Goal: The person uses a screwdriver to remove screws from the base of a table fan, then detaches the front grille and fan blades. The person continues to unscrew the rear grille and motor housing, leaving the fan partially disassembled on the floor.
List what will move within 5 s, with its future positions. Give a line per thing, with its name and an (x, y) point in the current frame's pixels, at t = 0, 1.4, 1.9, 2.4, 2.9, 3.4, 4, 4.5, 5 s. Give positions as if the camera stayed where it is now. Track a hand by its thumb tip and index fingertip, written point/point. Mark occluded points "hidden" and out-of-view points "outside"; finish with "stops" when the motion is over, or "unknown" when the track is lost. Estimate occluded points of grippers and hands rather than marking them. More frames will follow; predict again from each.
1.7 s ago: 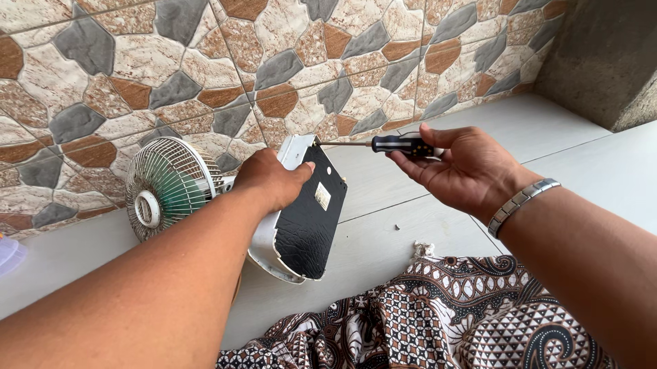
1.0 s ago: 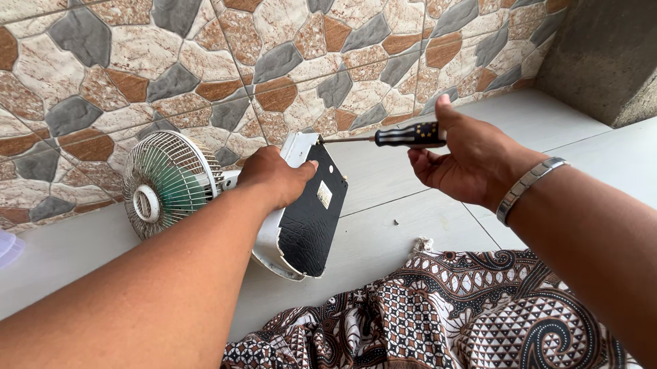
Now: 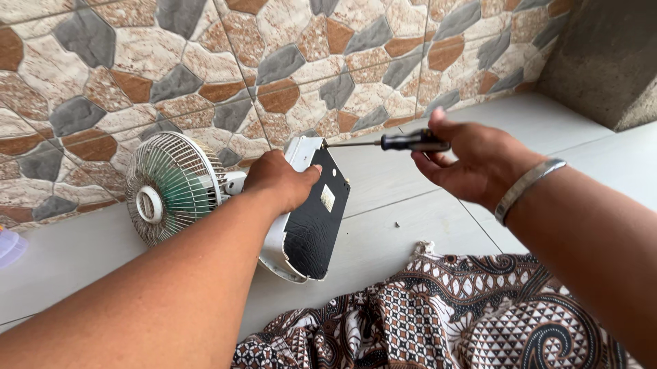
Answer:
black-handled screwdriver: (394, 142) (396, 146) (398, 145) (396, 139) (417, 142) (353, 207) (328, 201) (331, 200) (334, 201)
left hand: (320, 169)/(283, 167) (322, 171)/(284, 170) (322, 171)/(285, 169) (322, 172)/(287, 169) (323, 173)/(286, 169) (325, 173)/(290, 170) (326, 174)/(293, 173) stops
right hand: (433, 116)/(428, 135) (433, 114)/(416, 137) (442, 120)/(438, 123) (423, 114)/(428, 124) (466, 104)/(470, 95) (339, 147)/(345, 155) (334, 144)/(334, 150) (338, 145)/(337, 153) (338, 149)/(338, 155)

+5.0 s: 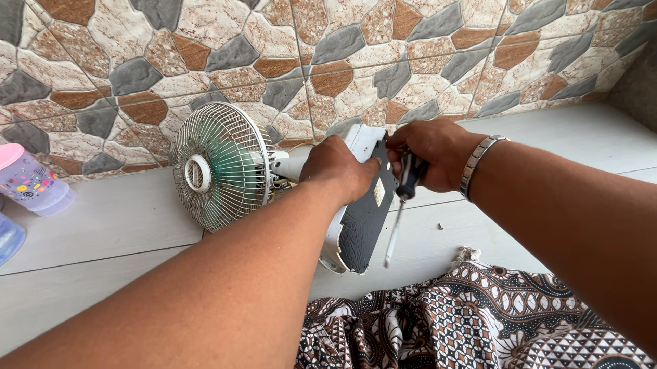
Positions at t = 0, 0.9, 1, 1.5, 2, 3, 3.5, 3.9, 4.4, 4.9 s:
white table fan with green blades: (271, 171) (286, 175) (287, 176) (291, 163) (291, 163) (291, 163) (291, 163) (283, 167) (287, 171) (290, 169)
black-handled screwdriver: (404, 195) (501, 197) (507, 200) (531, 204) (549, 196) (545, 194) (541, 203) stops
black base cover plate: (366, 211) (381, 228) (382, 227) (383, 202) (385, 178) (385, 178) (385, 178) (385, 218) stops
white wire front grille: (208, 170) (220, 170) (220, 172) (237, 171) (237, 171) (237, 171) (237, 171) (218, 166) (221, 166) (226, 162)
small metal screw: (386, 141) (482, 189) stops
left hand: (378, 165)/(341, 160) (396, 183)/(359, 170) (398, 183)/(358, 169) (446, 163)/(433, 153) (427, 217)/(418, 209) (470, 195)/(469, 191) (445, 126)/(450, 127) (384, 174)/(361, 150) (391, 167)/(364, 142) (389, 149)/(385, 137)
right hand: (390, 138)/(389, 146) (518, 165)/(516, 170) (527, 173)/(524, 180) (548, 186)/(545, 197) (540, 187)/(542, 199) (513, 201)/(528, 203) (507, 196)/(507, 195) (414, 216)/(409, 222) (435, 220)/(422, 217) (409, 198)/(402, 175)

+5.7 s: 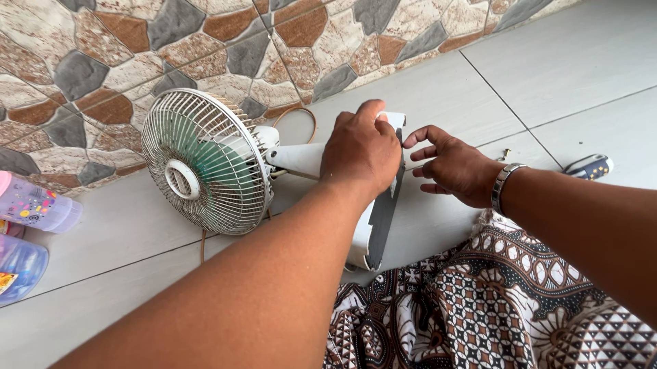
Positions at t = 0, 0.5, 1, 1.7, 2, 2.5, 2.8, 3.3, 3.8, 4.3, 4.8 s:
black base cover plate: (385, 205) (387, 208) (387, 209) (387, 209) (393, 201) (401, 211) (405, 224) (466, 192) (538, 121) (520, 100) (501, 115)
left hand: (381, 118)/(378, 106) (385, 132)/(379, 111) (384, 131)/(379, 111) (383, 139)/(377, 111) (382, 137)/(378, 113) (372, 123)/(368, 103) (392, 132)/(387, 116) (412, 160)/(401, 166) (465, 137)/(454, 139) (453, 101)/(442, 125) (440, 103)/(429, 126)
right hand: (416, 172)/(406, 148) (419, 165)/(406, 151) (421, 158)/(408, 144) (431, 159)/(409, 152) (419, 159)/(413, 150) (425, 135)/(429, 165) (431, 150)/(439, 168) (539, 118)/(527, 142) (645, 91)/(625, 109) (603, 83)/(587, 95) (575, 110)/(570, 116)

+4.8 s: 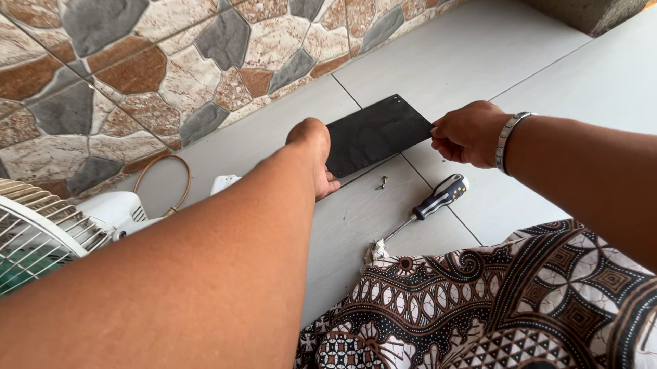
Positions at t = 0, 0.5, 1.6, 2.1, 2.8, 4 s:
left hand: (314, 132)/(313, 152) (313, 124)/(312, 147) (180, 199)/(188, 214) (200, 176)/(212, 206) (332, 236)/(349, 242) (174, 188)/(189, 205)
right hand: (435, 125)/(432, 132) (445, 121)/(440, 122) (328, 255)/(326, 253) (329, 251)/(325, 254) (322, 227)/(312, 250) (287, 210)/(286, 215)

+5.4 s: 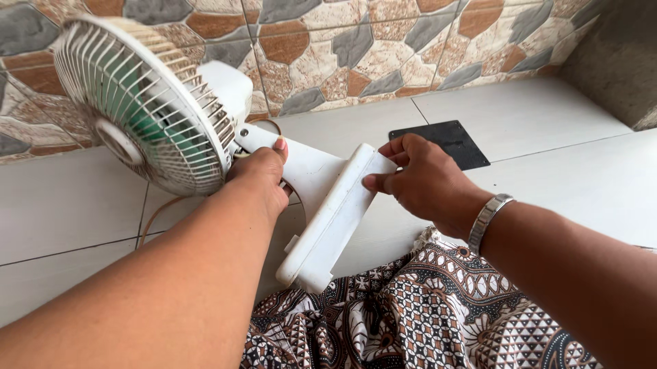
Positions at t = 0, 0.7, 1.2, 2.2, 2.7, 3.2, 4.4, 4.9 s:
white table fan with green blades: (236, 144) (266, 103) (301, 115) (318, 105) (313, 103) (319, 121) (368, 122) (360, 133)
white wire front grille: (128, 123) (171, 47) (237, 57) (289, 42) (303, 40) (329, 40) (314, 27) (319, 25)
left hand: (283, 143)/(262, 142) (299, 116)/(267, 116) (314, 128)/(310, 131) (249, 131)/(258, 124) (164, 55)/(201, 90) (164, 43)/(185, 86) outside outside
right hand: (366, 182)/(384, 159) (356, 186)/(347, 185) (370, 173)/(360, 165) (377, 157)/(354, 154) (441, 53)/(435, 91) (469, 33)/(440, 60) outside outside

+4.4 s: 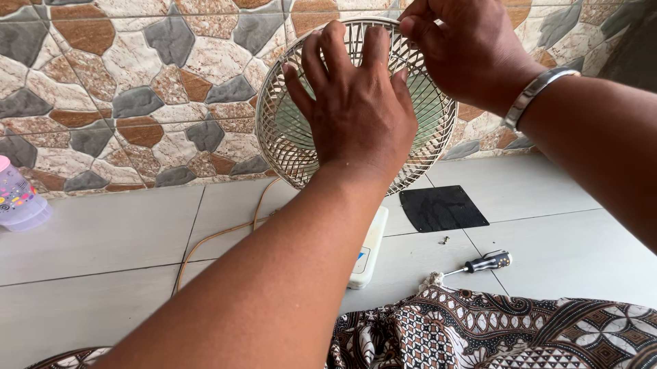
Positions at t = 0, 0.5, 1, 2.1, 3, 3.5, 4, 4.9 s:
white table fan with green blades: (395, 169) (389, 176) (384, 175) (367, 162) (353, 171) stops
white wire front grille: (355, 111) (358, 109) (356, 110) (357, 116) (353, 116) (353, 119) (361, 149) (520, 218)
left hand: (395, 76)/(377, 37) (385, 73)/(363, 42) (376, 73)/(363, 28) (324, 88)/(286, 68) (291, 158)/(313, 173) (277, 179)/(297, 190) (281, 214)/(305, 220) (416, 234)/(423, 233)
right hand: (407, 22)/(411, 27) (428, 41)/(431, 49) (451, 67)/(457, 76) (461, 100)/(467, 97) (457, 70)/(459, 88) (473, 72)/(462, 85) (476, 101)/(462, 113) (639, 136)/(609, 162)

